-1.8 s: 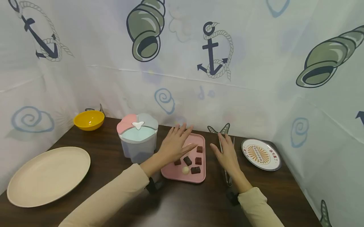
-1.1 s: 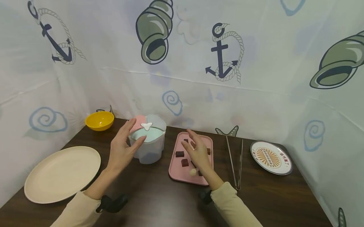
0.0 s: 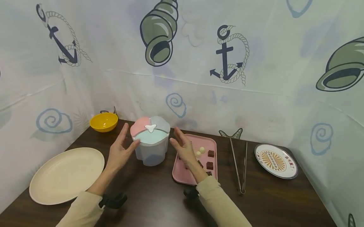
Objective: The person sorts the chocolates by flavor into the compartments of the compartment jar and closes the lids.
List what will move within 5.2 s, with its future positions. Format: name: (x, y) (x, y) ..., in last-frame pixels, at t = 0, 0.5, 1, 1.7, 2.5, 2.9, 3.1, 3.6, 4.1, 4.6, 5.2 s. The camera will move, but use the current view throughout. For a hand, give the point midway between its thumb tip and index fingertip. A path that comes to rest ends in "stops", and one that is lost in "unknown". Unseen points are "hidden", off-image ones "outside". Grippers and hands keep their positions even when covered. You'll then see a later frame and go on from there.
left hand: (129, 132) (132, 132) (132, 133) (132, 134) (132, 134) (132, 134) (132, 134) (131, 130) (132, 127) (133, 126) (134, 125)
right hand: (169, 133) (165, 132) (164, 132) (163, 133) (163, 134) (163, 134) (164, 134) (163, 134) (163, 134) (169, 135) (232, 149)

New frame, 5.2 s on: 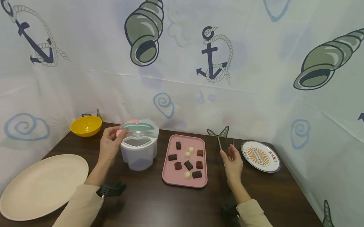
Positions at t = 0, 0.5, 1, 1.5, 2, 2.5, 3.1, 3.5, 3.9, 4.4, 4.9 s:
metal tongs: (226, 151) (226, 151) (227, 157) (223, 151) (220, 170) (219, 173) (216, 171) (216, 170) (217, 169) (207, 170) (158, 147)
dark chocolate piece: (197, 175) (197, 175) (197, 175) (197, 175) (197, 175) (197, 175) (197, 175) (197, 174) (198, 174) (195, 164) hidden
right hand: (220, 148) (225, 163) (226, 163) (224, 160) (225, 177) (223, 178) (219, 176) (219, 175) (221, 175) (220, 169) (179, 146)

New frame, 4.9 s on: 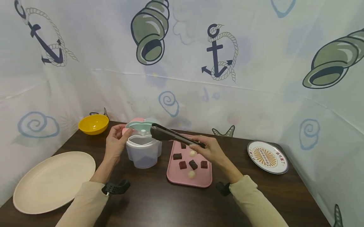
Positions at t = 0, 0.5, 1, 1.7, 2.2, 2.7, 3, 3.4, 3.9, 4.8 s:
metal tongs: (175, 137) (159, 136) (195, 148) (207, 167) (207, 168) (208, 167) (209, 166) (208, 151) (168, 133) (160, 135)
dark chocolate piece: (193, 165) (193, 165) (193, 165) (193, 165) (193, 165) (193, 163) (194, 162) (192, 146) hidden hidden
right hand: (186, 143) (168, 143) (201, 157) (213, 176) (212, 177) (213, 176) (214, 175) (214, 162) (178, 142) (169, 143)

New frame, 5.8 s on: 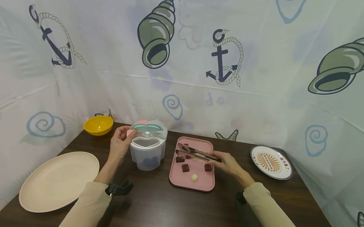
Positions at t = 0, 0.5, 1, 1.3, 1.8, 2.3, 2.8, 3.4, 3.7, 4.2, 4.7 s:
metal tongs: (197, 154) (197, 156) (197, 156) (196, 156) (198, 155) (201, 144) (167, 137) (163, 137) (179, 133) (197, 148) (194, 153)
dark chocolate piece: (180, 160) (180, 160) (180, 158) (180, 158) (183, 156) (181, 143) hidden hidden hidden hidden hidden
right hand: (203, 159) (203, 160) (202, 160) (202, 160) (205, 160) (208, 150) (179, 142) (174, 144) (185, 141) (200, 160) (195, 163)

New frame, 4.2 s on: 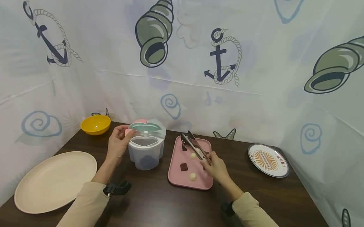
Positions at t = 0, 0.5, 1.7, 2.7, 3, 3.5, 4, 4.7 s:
metal tongs: (196, 148) (192, 152) (195, 151) (184, 139) (168, 140) (161, 140) (187, 133) (235, 162)
dark chocolate piece: (184, 147) (184, 147) (186, 145) (164, 132) hidden hidden hidden hidden
right hand: (199, 159) (194, 162) (198, 162) (194, 156) (181, 153) (173, 150) (193, 150) (233, 173)

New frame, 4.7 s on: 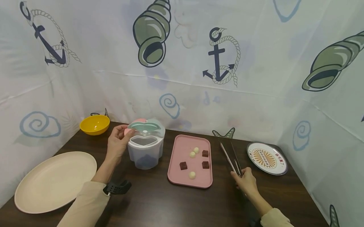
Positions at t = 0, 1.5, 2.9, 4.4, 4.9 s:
metal tongs: (233, 162) (233, 175) stops
left hand: (127, 128) (124, 129) (123, 130) (124, 138) (120, 135)
right hand: (231, 173) (178, 135) (154, 133) (152, 142) (156, 142)

